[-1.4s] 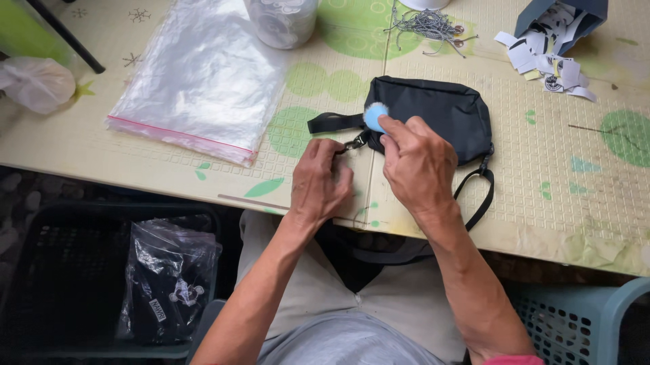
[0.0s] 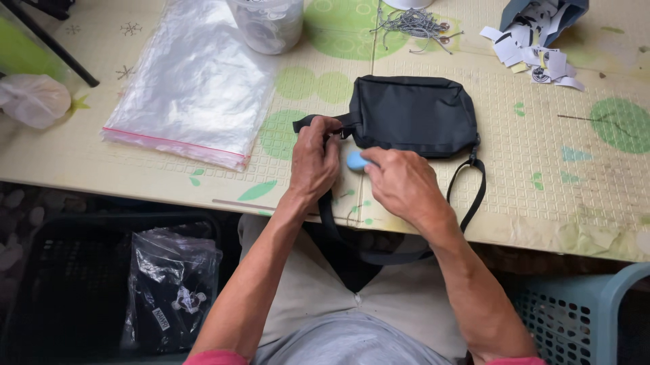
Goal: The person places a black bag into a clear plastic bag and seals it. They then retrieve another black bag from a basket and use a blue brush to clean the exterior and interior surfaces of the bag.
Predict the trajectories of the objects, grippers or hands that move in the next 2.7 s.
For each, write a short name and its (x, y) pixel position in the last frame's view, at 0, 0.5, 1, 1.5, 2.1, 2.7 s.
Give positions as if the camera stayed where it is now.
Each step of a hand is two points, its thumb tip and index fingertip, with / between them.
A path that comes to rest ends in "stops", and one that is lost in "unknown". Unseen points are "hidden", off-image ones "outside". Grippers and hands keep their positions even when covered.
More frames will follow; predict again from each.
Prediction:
small blue brush: (359, 161) (476, 162) (499, 142) (432, 122) (408, 116) (364, 134)
left hand: (335, 138)/(339, 127) (334, 149)/(361, 124) (386, 143)/(389, 132) (341, 120)/(352, 100) (382, 109)/(385, 102) (383, 100)/(376, 102)
right hand: (369, 166)/(361, 158) (483, 181)/(480, 167) (507, 154)/(508, 147) (438, 134)/(443, 128) (424, 126)/(422, 117) (378, 133)/(369, 131)

